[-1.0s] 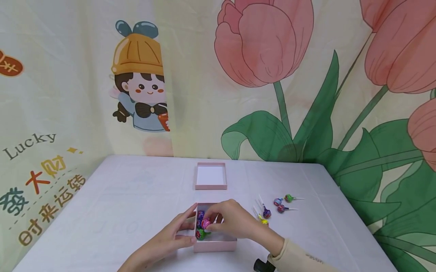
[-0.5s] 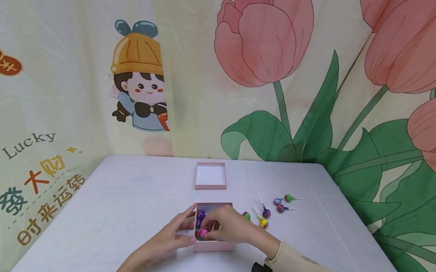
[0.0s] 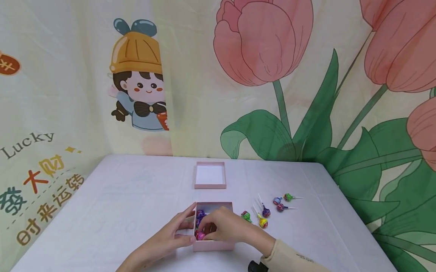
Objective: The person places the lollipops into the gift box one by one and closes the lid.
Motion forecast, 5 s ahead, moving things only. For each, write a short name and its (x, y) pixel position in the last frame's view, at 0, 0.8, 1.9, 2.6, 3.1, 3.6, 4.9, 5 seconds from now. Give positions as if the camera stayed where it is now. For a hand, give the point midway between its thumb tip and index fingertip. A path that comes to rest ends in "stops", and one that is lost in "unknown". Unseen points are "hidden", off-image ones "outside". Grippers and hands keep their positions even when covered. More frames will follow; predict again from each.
green lollipop: (288, 197) (288, 197) hidden hidden (288, 196) (288, 196) (282, 192) (279, 192)
right hand: (191, 234) (190, 236) (246, 189) (265, 190) (273, 196) (273, 196) (268, 193) (265, 193)

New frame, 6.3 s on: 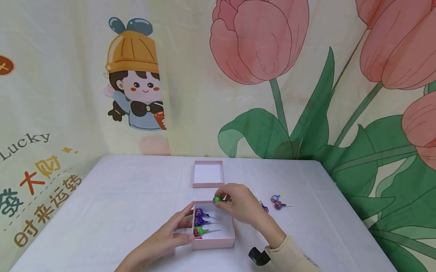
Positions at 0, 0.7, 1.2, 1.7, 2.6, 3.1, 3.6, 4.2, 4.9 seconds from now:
green lollipop: (217, 199) (207, 209) (206, 212) (206, 213) (206, 216) stops
right hand: (205, 200) (194, 208) (194, 211) (194, 212) (194, 214) (194, 214) (199, 210) (246, 189) (262, 194)

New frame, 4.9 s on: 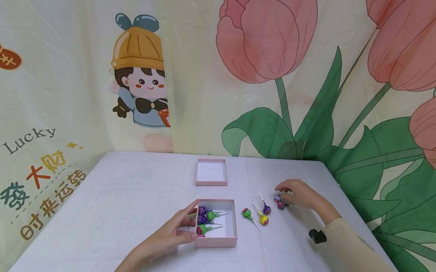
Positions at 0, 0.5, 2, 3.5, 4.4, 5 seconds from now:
blue lollipop with yellow stick: (278, 198) (277, 198) (250, 188) (209, 215) (209, 221) (209, 222)
right hand: (265, 193) (265, 195) (237, 189) (197, 214) (197, 220) (197, 220)

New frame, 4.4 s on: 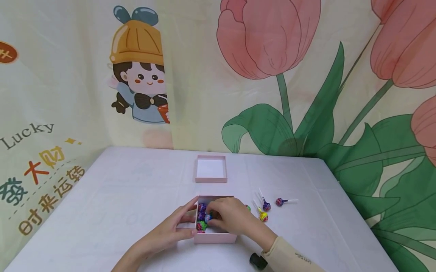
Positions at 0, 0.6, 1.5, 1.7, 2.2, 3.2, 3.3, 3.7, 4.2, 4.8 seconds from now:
dark blue and red lollipop: (279, 202) (279, 202) (279, 202) (279, 202) (279, 202) (280, 201) (280, 202) (280, 202) (280, 202) (258, 195)
right hand: (197, 217) (197, 217) (199, 214) (208, 206) (246, 192) (268, 200) (268, 201) (269, 202) (267, 202) (244, 197)

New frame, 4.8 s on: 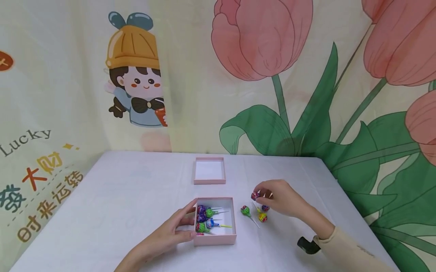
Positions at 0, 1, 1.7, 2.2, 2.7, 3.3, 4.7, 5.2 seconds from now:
dark blue and red lollipop: (255, 196) (206, 219) (206, 227) (207, 229) (207, 231) stops
right hand: (243, 198) (196, 219) (195, 227) (196, 228) (197, 229) (210, 207) (253, 206) (254, 207)

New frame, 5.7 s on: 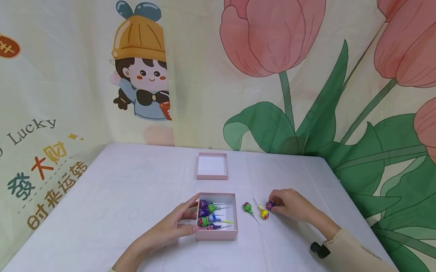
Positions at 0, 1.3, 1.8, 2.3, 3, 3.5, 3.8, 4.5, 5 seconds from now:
purple lollipop: (270, 205) (233, 191) (215, 197) (212, 204) (211, 208) stops
right hand: (258, 206) (221, 193) (205, 199) (202, 204) (201, 207) (201, 209) (203, 204) (227, 195) (238, 203)

